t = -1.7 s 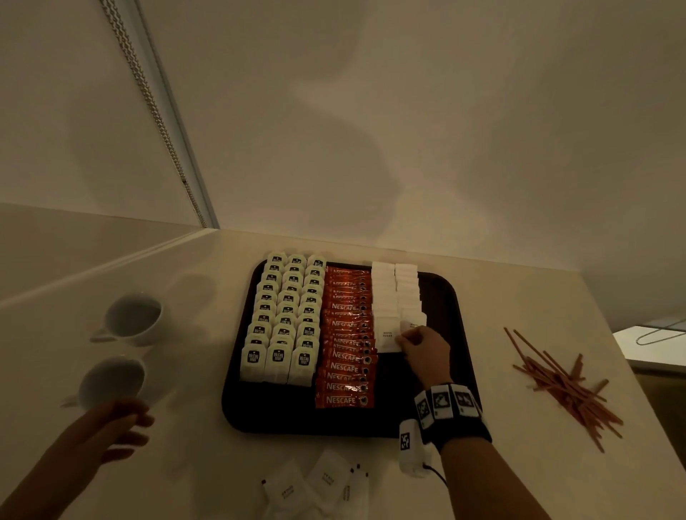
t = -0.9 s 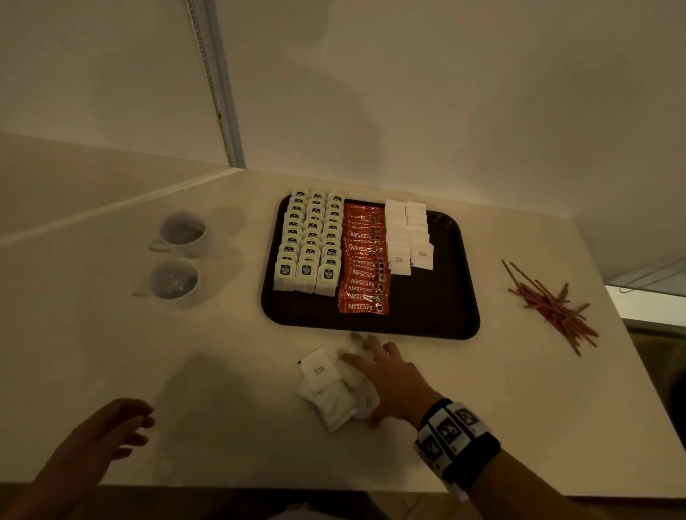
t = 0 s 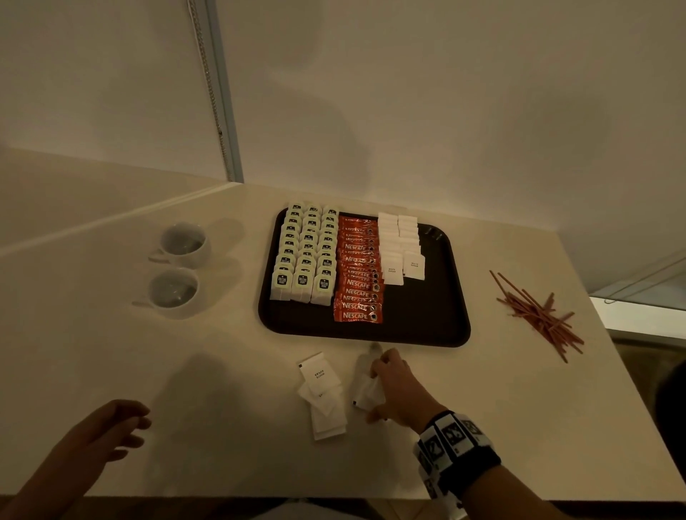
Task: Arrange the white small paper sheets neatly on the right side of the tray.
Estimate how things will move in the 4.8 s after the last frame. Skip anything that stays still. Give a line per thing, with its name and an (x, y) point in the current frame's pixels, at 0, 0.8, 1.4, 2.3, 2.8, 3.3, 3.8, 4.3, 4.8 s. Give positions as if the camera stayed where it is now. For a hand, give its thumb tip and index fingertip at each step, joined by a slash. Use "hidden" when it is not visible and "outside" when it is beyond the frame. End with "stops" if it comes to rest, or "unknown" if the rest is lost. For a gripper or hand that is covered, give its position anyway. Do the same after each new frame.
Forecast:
bunch of white paper packets: (368, 388) (337, 240) (339, 219) (341, 218) (340, 219) (349, 226) (341, 220) (342, 223) (351, 222)
white paper packet: hidden hidden (371, 205) (416, 273) (413, 271) hidden hidden hidden (418, 260)
white paper packet: hidden hidden hidden hidden hidden (371, 208) (401, 281) (395, 277) (397, 265)
left hand: (129, 422)/(146, 419) (349, 226)/(363, 220) (361, 219)/(362, 203) (342, 203)/(358, 190) (339, 202)/(357, 194) (357, 205)/(363, 204) (337, 201)/(357, 196) (338, 206)/(353, 200) (347, 201)/(359, 196)
right hand: (366, 422)/(369, 377) (330, 262)/(333, 204) (381, 209)/(385, 204) (425, 275)/(426, 275) (421, 270)/(426, 272) (373, 206)/(378, 207) (409, 282)/(410, 281) (402, 272)/(408, 273) (392, 205)/(387, 202)

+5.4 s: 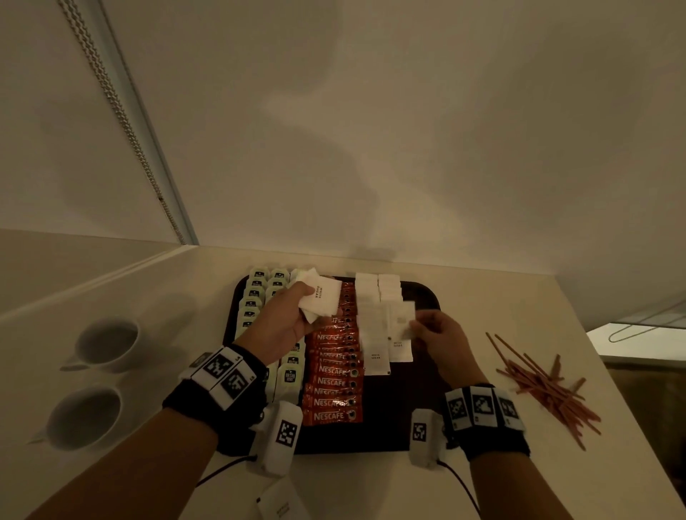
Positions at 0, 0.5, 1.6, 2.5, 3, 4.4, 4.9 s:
bunch of white paper packets: (317, 296) (315, 298) (316, 301) (308, 301) (323, 305) (314, 308) (346, 311)
white paper packet: (401, 321) (399, 354) (399, 349) (399, 349) hidden hidden hidden
white paper packet: hidden hidden (351, 308) (378, 365) stops
white paper packet: hidden hidden hidden hidden (329, 305) (403, 362) (403, 365)
left hand: (314, 288)/(325, 280) (305, 291)/(320, 280) (341, 315)/(338, 299) (298, 292)/(314, 283) (313, 294)/(327, 288) (311, 301)/(325, 295) (332, 321)/(333, 306)
right hand: (412, 322)/(410, 319) (412, 355)/(414, 352) (353, 298)/(357, 270) (386, 366)/(390, 362) (361, 312)/(366, 318) (405, 360)/(415, 347) (357, 316)/(355, 315)

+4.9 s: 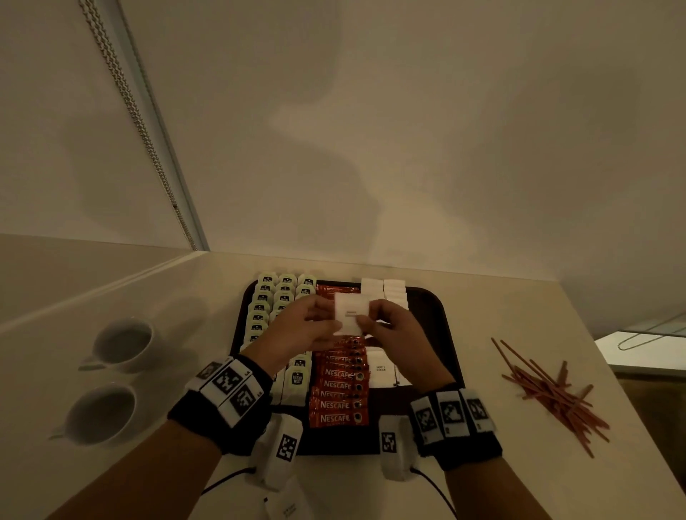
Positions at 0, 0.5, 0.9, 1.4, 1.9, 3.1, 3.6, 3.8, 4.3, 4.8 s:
bunch of white paper packets: (352, 314) (387, 379) stops
bunch of white paper packets: (287, 503) (287, 503) (287, 503) outside outside (319, 321) (301, 303) (316, 307) (314, 321) (313, 324)
white paper packet: hidden hidden hidden hidden hidden (338, 318) (342, 321) (350, 340) (416, 374) (410, 376)
left hand: (338, 323)/(339, 309) (183, 427)/(194, 422) outside outside outside (329, 299)/(342, 305) (331, 319)/(330, 288) (342, 327)/(344, 296) (315, 309)/(334, 303) (311, 308)/(329, 308)
right hand: (362, 319)/(361, 318) (394, 381)/(397, 377) (355, 397)/(364, 393) outside outside/(294, 506) (340, 294)/(344, 294) (360, 314)/(354, 301) (356, 319)/(351, 316) (431, 375)/(430, 369) (418, 369)/(427, 365)

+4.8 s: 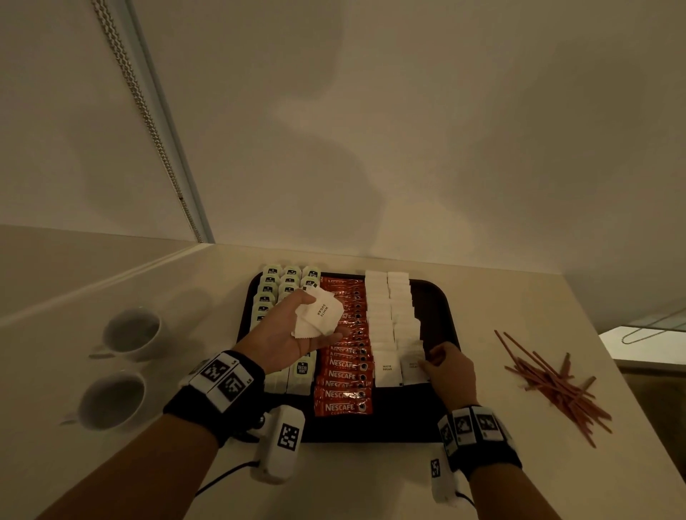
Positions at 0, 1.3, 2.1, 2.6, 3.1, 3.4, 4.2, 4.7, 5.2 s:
bunch of white paper packets: (318, 313) (302, 309) (328, 318) (310, 296) (298, 303) (305, 306) (324, 305) (310, 295) (295, 313)
white paper packet: hidden hidden (336, 326) (347, 314) (423, 345) (415, 376) (415, 379) (415, 382) hidden
white paper packet: hidden hidden hidden hidden hidden hidden (343, 308) (366, 321) (388, 388)
left hand: (316, 298)/(334, 298) (297, 289)/(317, 294) (333, 306)/(338, 304) (335, 299)/(330, 289) (290, 280)/(314, 290) (297, 290)/(324, 294) (339, 306)/(339, 294) (329, 287)/(333, 290) (287, 294)/(310, 299)
right hand: (421, 360)/(430, 356) (404, 381)/(404, 372) (350, 302)/(352, 293) (351, 313)/(348, 310) (435, 348)/(430, 342) (425, 376)/(426, 370) (351, 290)/(347, 286) (375, 315)/(377, 316) (394, 387)/(400, 381)

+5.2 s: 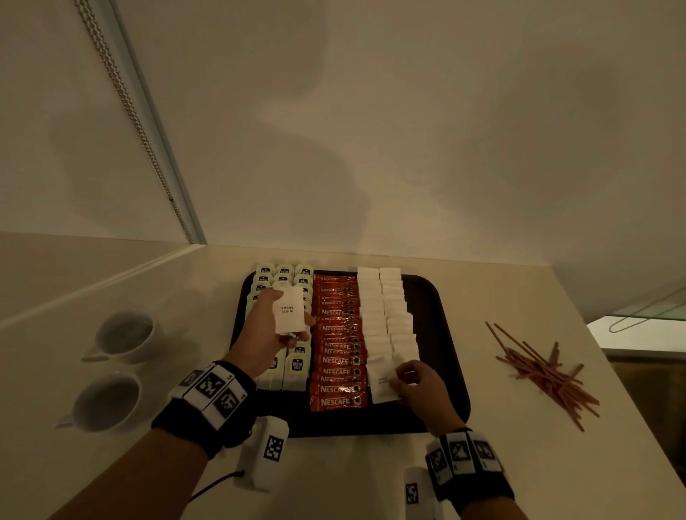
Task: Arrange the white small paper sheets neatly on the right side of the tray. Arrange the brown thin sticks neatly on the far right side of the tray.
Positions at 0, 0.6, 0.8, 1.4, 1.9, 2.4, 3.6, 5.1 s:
bunch of white paper packets: (288, 310) (324, 315) (342, 307) (418, 382) (414, 382) stops
left hand: (280, 292)/(303, 295) (329, 323)/(338, 310) (335, 306)/(338, 304) (217, 400)/(231, 397) unknown
right hand: (389, 380)/(394, 374) (351, 311)/(352, 295) (343, 297)/(342, 290) (422, 377)/(422, 369) unknown

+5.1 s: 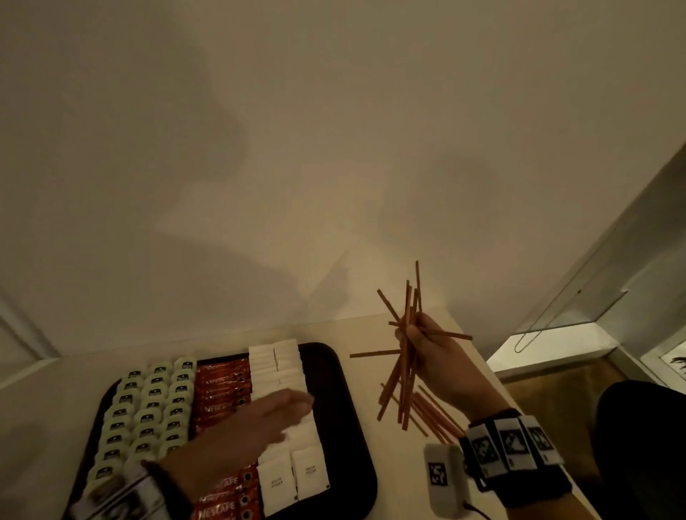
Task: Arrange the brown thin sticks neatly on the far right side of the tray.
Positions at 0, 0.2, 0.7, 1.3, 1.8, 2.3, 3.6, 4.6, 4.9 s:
bunch of thin brown sticks: hidden (360, 353) (324, 342) (328, 353) (285, 365) (267, 348) (245, 312) (238, 351) (244, 352)

